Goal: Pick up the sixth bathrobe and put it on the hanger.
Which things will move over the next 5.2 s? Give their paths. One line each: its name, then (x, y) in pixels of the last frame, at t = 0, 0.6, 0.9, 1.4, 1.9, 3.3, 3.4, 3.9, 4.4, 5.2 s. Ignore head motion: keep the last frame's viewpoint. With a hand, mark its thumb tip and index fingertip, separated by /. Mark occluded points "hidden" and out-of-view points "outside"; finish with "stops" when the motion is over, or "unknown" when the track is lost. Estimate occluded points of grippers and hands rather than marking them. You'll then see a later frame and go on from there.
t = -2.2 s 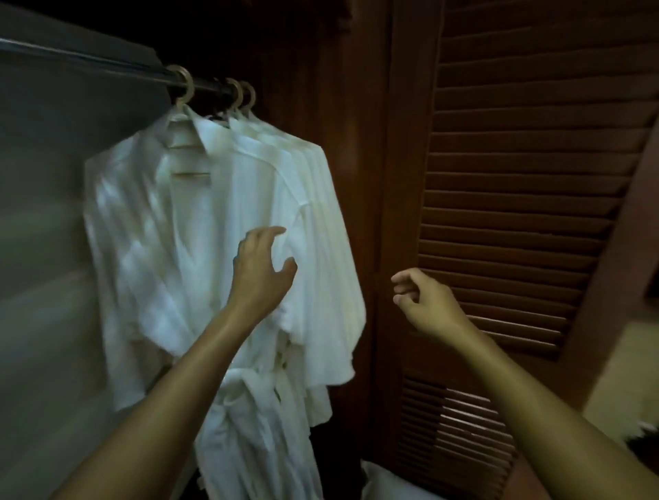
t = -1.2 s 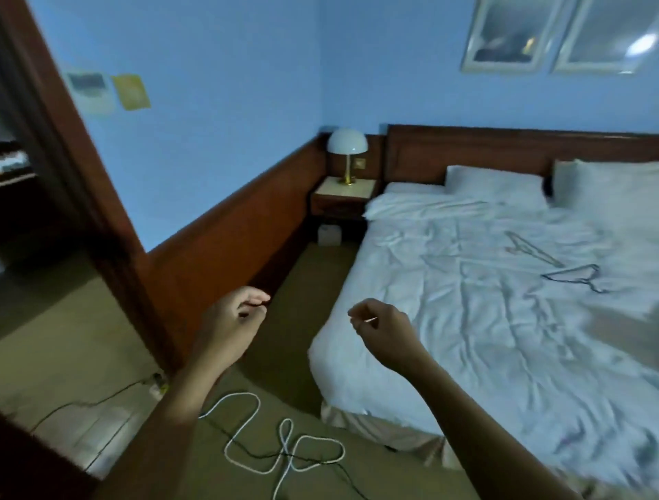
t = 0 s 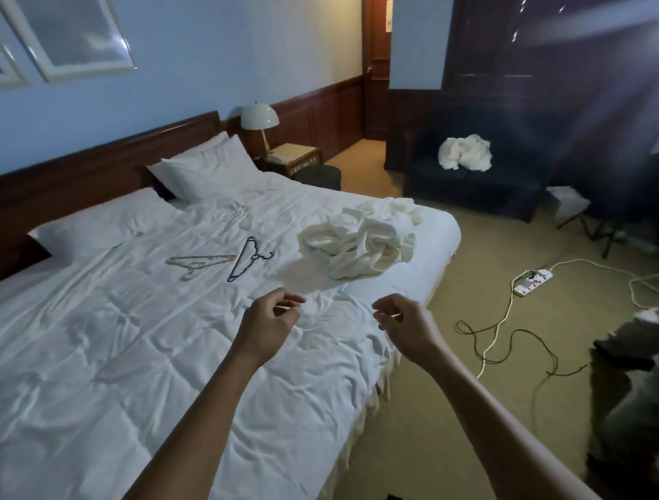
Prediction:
white bathrobe with pocket logo: (355, 249) (355, 249) (355, 249) (355, 249) (371, 244) (264, 243) (264, 250) (283, 251) (293, 239) (295, 241)
left hand: (295, 310)/(303, 305) (359, 213)/(363, 212) (365, 201)/(367, 200) (364, 205)/(367, 203) (367, 224)/(365, 223) (201, 181)/(206, 185) (188, 201)/(192, 199) (234, 190)/(233, 181) (291, 196)/(260, 185) (271, 163)/(270, 165)
right hand: (378, 316)/(373, 311) (407, 222)/(402, 217) (405, 204)/(400, 202) (396, 217)/(398, 208) (394, 217)/(392, 217) (279, 173)/(280, 172) (288, 180)/(287, 178) (300, 202)/(290, 186) (275, 156)/(279, 167) (284, 191)/(269, 177)

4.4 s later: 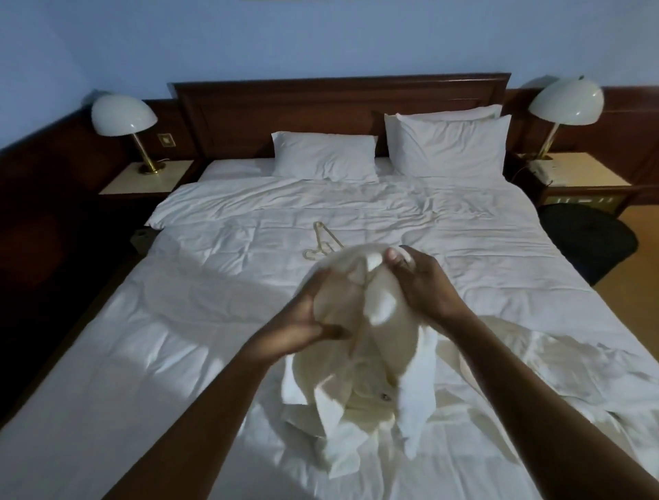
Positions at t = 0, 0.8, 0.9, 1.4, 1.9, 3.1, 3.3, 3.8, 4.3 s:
white bathrobe with pocket logo: (360, 356) (362, 360) (358, 357) (330, 360) (315, 355) (311, 374) (307, 386) (323, 390) (341, 381)
left hand: (353, 335)/(340, 270) (365, 258)/(362, 261) (360, 256)/(355, 257) (226, 308)/(231, 296) (229, 246)/(236, 256) (278, 278)/(282, 288) (281, 294)/(275, 308) (276, 332)/(276, 339) (300, 293)/(300, 296)
right hand: (386, 249)/(384, 269) (361, 310)/(367, 266) (379, 300)/(390, 288) (366, 265)/(378, 297) (379, 299)/(370, 269) (317, 296)/(316, 296) (291, 341)/(302, 329) (342, 312)/(338, 321) (362, 287)/(354, 284)

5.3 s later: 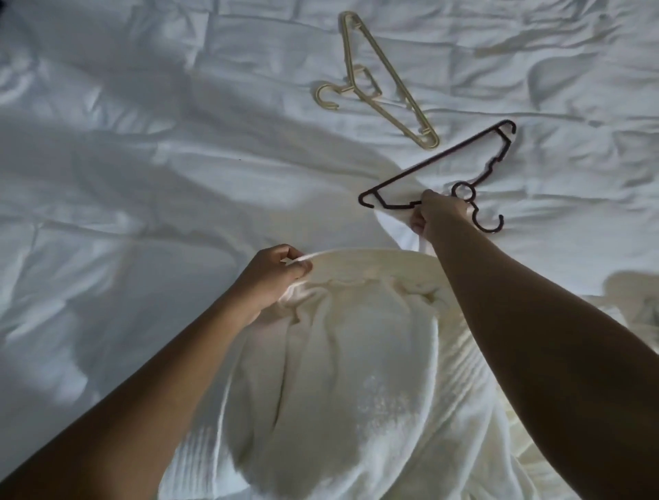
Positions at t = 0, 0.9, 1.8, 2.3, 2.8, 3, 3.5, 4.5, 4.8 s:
white bathrobe with pocket logo: (350, 387) (365, 417) (372, 431) (376, 441) (370, 439) (370, 436) (380, 437) (389, 452) (404, 489)
dark red plastic hanger: (446, 173) (461, 95) (371, 347) (365, 338) (370, 325) (386, 315) (381, 288) (326, 299) (331, 282)
left hand: (310, 263)/(305, 269) (326, 266)/(314, 273) (314, 257)/(329, 240) (350, 308)/(360, 297) (360, 319)/(342, 292) (288, 296)/(272, 296) (320, 355)/(323, 338) (255, 304)/(243, 328) (253, 296)/(250, 310)
right hand: (424, 196)/(428, 200) (528, 150)/(498, 169) (396, 311)/(400, 319) (383, 302)/(393, 304) (369, 298)/(370, 273) (391, 282)/(396, 272) (380, 257)/(386, 242) (537, 298)/(528, 291) (543, 321)/(564, 314)

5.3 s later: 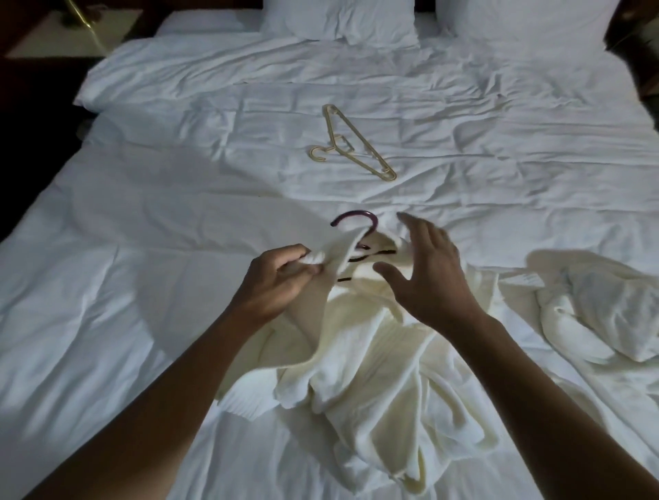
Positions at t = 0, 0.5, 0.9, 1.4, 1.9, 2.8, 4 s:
white bathrobe with pocket logo: (371, 361) (388, 323) hidden hidden hidden hidden hidden
dark red plastic hanger: (362, 258) (434, 151) hidden hidden hidden hidden hidden
left hand: (318, 265)/(308, 271) (295, 180)/(267, 195) unknown
right hand: (381, 265)/(393, 230) (473, 135)/(509, 121) unknown

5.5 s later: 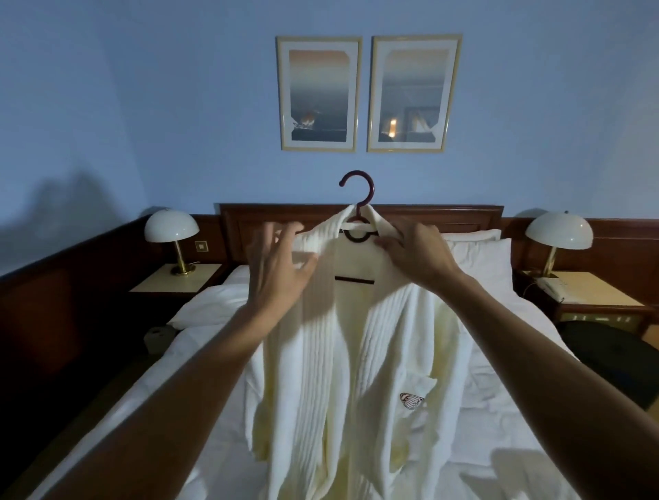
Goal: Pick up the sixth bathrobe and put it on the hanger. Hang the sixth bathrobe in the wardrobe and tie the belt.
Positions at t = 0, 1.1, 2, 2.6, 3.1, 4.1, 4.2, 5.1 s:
white bathrobe with pocket logo: (355, 366) outside hidden hidden hidden hidden hidden hidden
dark red plastic hanger: (357, 247) outside hidden hidden hidden hidden hidden hidden
left hand: (313, 256)/(297, 233) outside unknown
right hand: (380, 238)/(393, 243) outside unknown

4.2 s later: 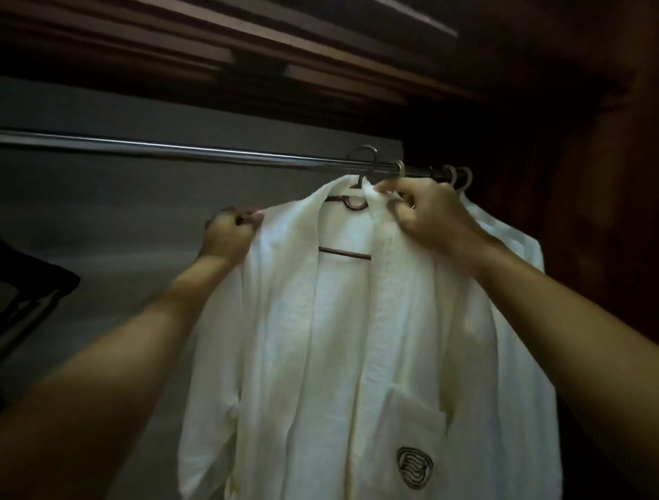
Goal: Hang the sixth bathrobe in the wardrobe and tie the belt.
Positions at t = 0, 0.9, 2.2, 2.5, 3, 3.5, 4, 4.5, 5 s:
white bathrobe with pocket logo: (340, 356) (358, 317) (348, 328) (356, 334) (344, 326) (353, 343) (361, 358) (365, 358) (353, 366)
dark red plastic hanger: (351, 219) (367, 224) stops
left hand: (260, 213)/(260, 216) (303, 225)/(304, 232) (340, 221)/(332, 207) (332, 270)/(326, 250) (339, 252)/(338, 262) (302, 266)/(302, 258) (283, 324)/(273, 314) (260, 448)/(250, 443) (190, 450)/(164, 473)
right hand: (395, 198)/(378, 185) (388, 187)/(384, 201) (394, 218)/(400, 194) (401, 278)/(410, 254) (380, 243)/(383, 241) (424, 267)/(433, 274) (498, 409)/(517, 410) outside outside

